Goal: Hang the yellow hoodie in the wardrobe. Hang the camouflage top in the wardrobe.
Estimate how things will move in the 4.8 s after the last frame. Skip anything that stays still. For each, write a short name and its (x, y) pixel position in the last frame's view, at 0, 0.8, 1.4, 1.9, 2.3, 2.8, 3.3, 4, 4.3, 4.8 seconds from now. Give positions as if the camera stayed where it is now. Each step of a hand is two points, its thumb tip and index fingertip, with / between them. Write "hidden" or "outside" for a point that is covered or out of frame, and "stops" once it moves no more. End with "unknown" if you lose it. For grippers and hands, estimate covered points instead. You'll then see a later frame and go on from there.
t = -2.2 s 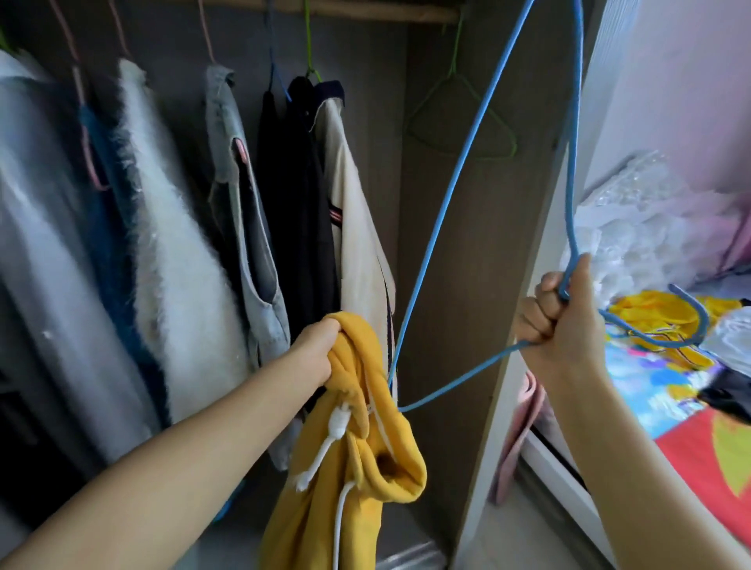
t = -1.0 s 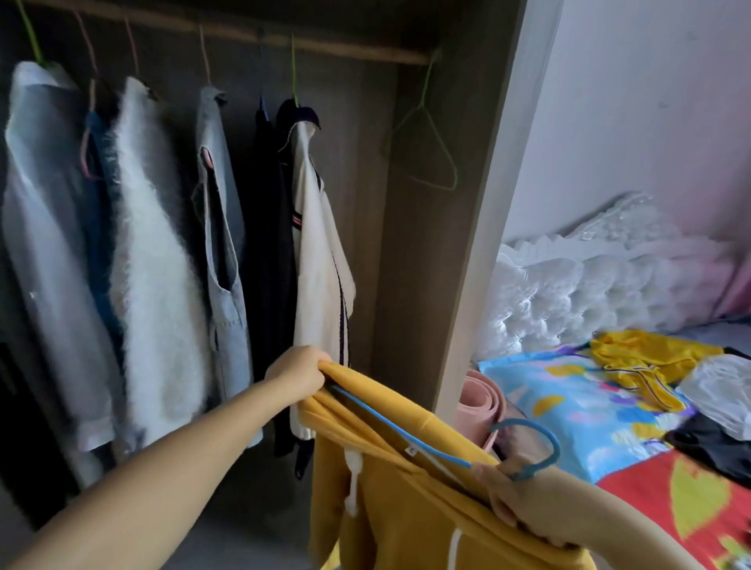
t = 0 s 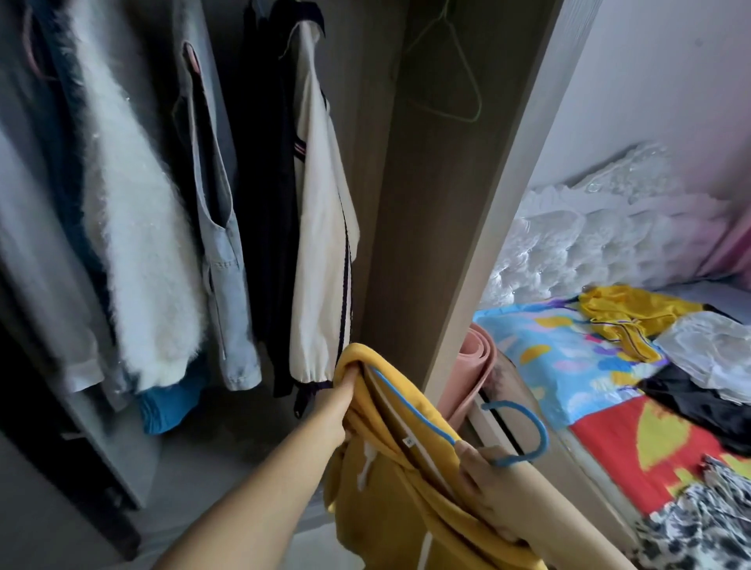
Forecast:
yellow hoodie: (405, 494) outside (468, 544) (440, 389) (431, 231) (387, 117) (375, 151) (375, 151) hidden hidden
blue wire hanger: (452, 441) (452, 516) (464, 392) (434, 218) (388, 64) outside outside hidden hidden hidden
left hand: (355, 363)/(349, 388) (381, 392)/(390, 382) (424, 400)/(422, 344) (417, 226)/(419, 220) (382, 157)/(376, 143) (373, 81)/(371, 79) (372, 120)/(373, 113) (526, 415)/(533, 413) (699, 550)/(700, 540) (738, 549)/(735, 543)
right hand: (445, 447)/(461, 494) (452, 510)/(470, 560) (435, 395)/(436, 412) (465, 290)/(463, 271) (434, 94)/(443, 88) outside (395, 100)/(420, 65) (591, 466)/(587, 447) outside outside

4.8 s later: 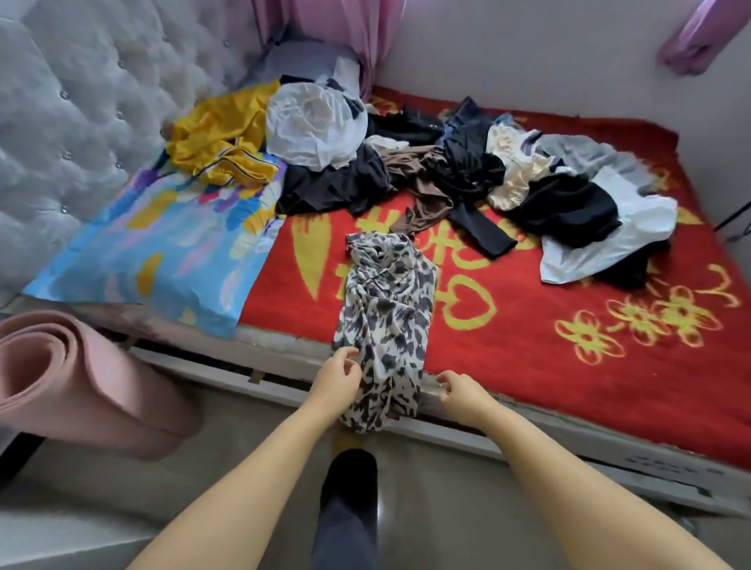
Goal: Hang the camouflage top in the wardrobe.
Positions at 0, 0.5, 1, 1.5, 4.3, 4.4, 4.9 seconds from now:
camouflage top: (385, 327) (385, 276) (382, 273) (398, 305) hidden hidden hidden
left hand: (357, 361)/(358, 348) (357, 293)/(351, 287) (375, 302)/(371, 316) (378, 324)/(388, 331) unknown
right hand: (441, 389)/(436, 378) (411, 303)/(416, 297) (382, 298)/(386, 304) (416, 316)/(410, 319) unknown

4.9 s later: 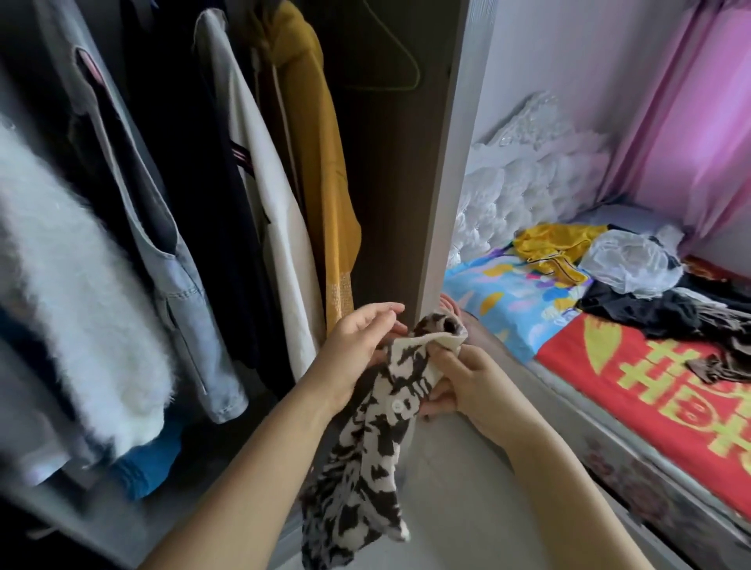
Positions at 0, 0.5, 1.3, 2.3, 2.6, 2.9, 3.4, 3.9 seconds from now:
camouflage top: (375, 441) (389, 439) (362, 375) (292, 193) (288, 205) (308, 308) (312, 403) (363, 349)
green wire hanger: (381, 56) (381, 56) (381, 56) (348, 17) (347, 1) (386, 191) (429, 192) (459, 222)
left hand: (392, 311)/(409, 311) (394, 369)/(395, 359) (289, 283)/(289, 272) (271, 107)/(291, 111) (266, 124)/(292, 114) (283, 219)/(309, 217) (319, 279)/(336, 284) (291, 196)/(307, 196)
right hand: (425, 344)/(409, 361) (465, 326)/(447, 321) (437, 266)/(408, 243) (377, 40)/(376, 42) (367, 83)/(370, 78) (395, 164)/(379, 187) (482, 225)/(475, 268) (453, 264)/(458, 312)

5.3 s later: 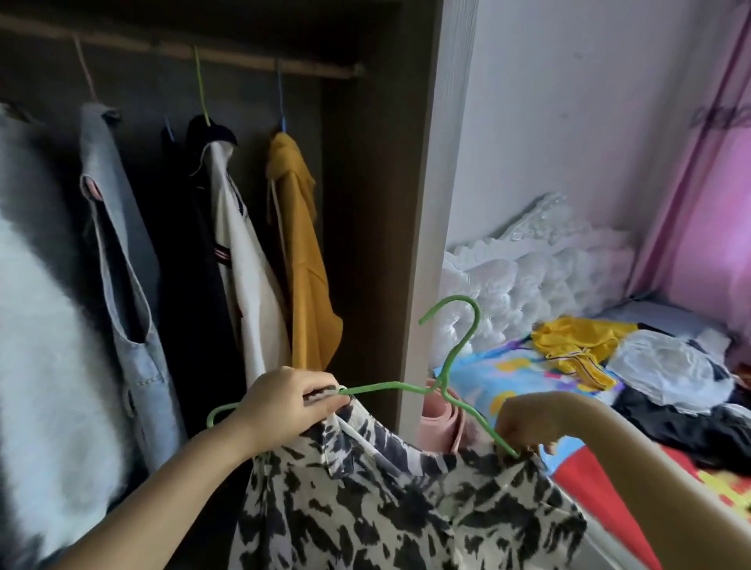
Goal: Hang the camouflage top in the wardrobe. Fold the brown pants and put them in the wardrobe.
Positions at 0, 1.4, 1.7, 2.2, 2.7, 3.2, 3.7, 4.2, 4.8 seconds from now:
camouflage top: (399, 505) (371, 273) (336, 221) (341, 197) (321, 256) (321, 256) hidden hidden hidden
green wire hanger: (422, 394) (271, 81) (294, 95) (326, 106) (307, 104) hidden hidden hidden hidden
left hand: (351, 392)/(329, 407) (381, 210)/(377, 192) (345, 177)/(347, 174) (345, 163)/(359, 172) (313, 214)/(328, 211) (397, 407)/(414, 416) outside outside outside
right hand: (505, 444)/(516, 453) (417, 171)/(410, 181) (359, 133)/(355, 147) (357, 142)/(358, 150) (359, 210)/(360, 191) (473, 464)/(473, 444) outside outside outside

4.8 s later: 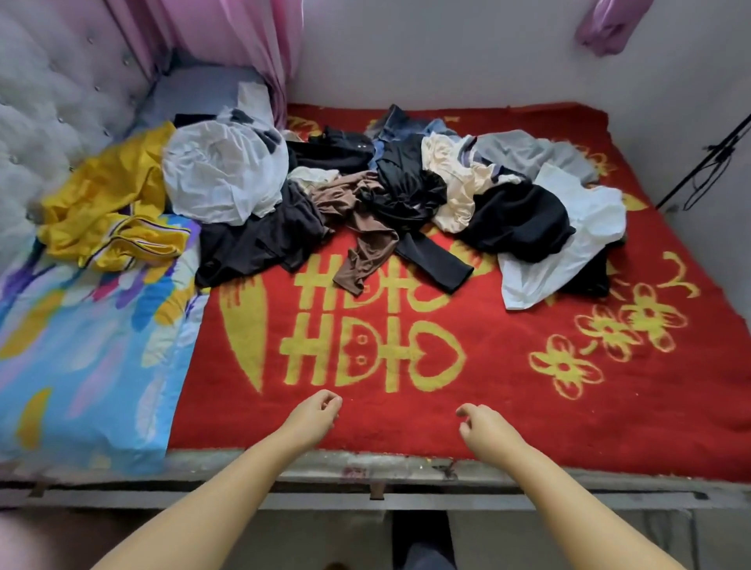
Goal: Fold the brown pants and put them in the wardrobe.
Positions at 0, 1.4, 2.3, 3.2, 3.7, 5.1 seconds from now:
brown pants: (358, 223) (371, 244) (358, 262) (391, 296) (400, 258) (379, 259)
left hand: (339, 393)/(343, 402) (338, 337)/(332, 320) (365, 300)/(372, 321) (370, 246)/(374, 245) (354, 190)/(368, 193) (395, 114)/(426, 145)
right hand: (462, 418)/(455, 409) (357, 267)/(360, 273) (383, 329)/(374, 330) (443, 194)/(422, 176) (463, 153)/(458, 144) (418, 138)/(408, 140)

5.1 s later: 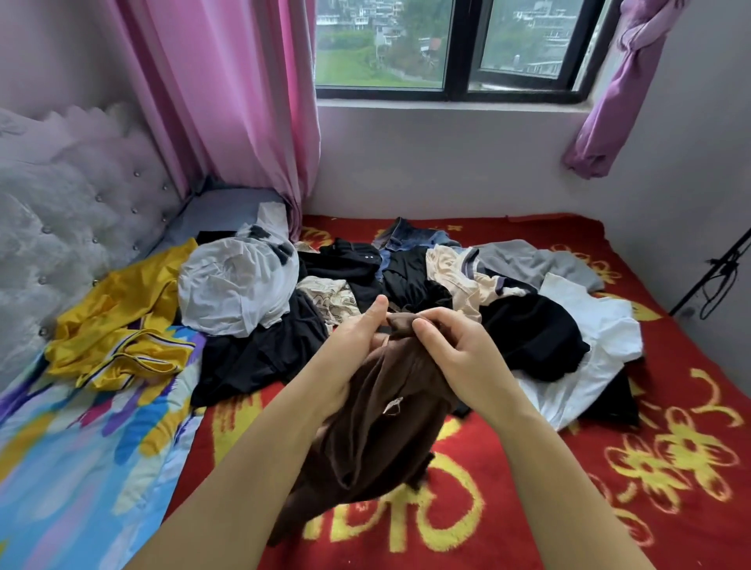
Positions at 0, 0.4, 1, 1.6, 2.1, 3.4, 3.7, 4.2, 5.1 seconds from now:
brown pants: (375, 423) (428, 410) (402, 338) (404, 372) (397, 352) (311, 374) (309, 388) (368, 337) (324, 219)
left hand: (389, 296)/(422, 329) (396, 372)/(399, 378) (352, 244)/(362, 265) (376, 239)/(399, 245) (378, 221)/(403, 220) unknown
right hand: (413, 319)/(403, 321) (452, 274)/(448, 275) (494, 288)/(501, 279) (371, 260)/(376, 242) (424, 271)/(397, 254) (391, 437)/(380, 438) (353, 428)/(375, 439) (432, 341)/(423, 346) (403, 316)/(394, 338)

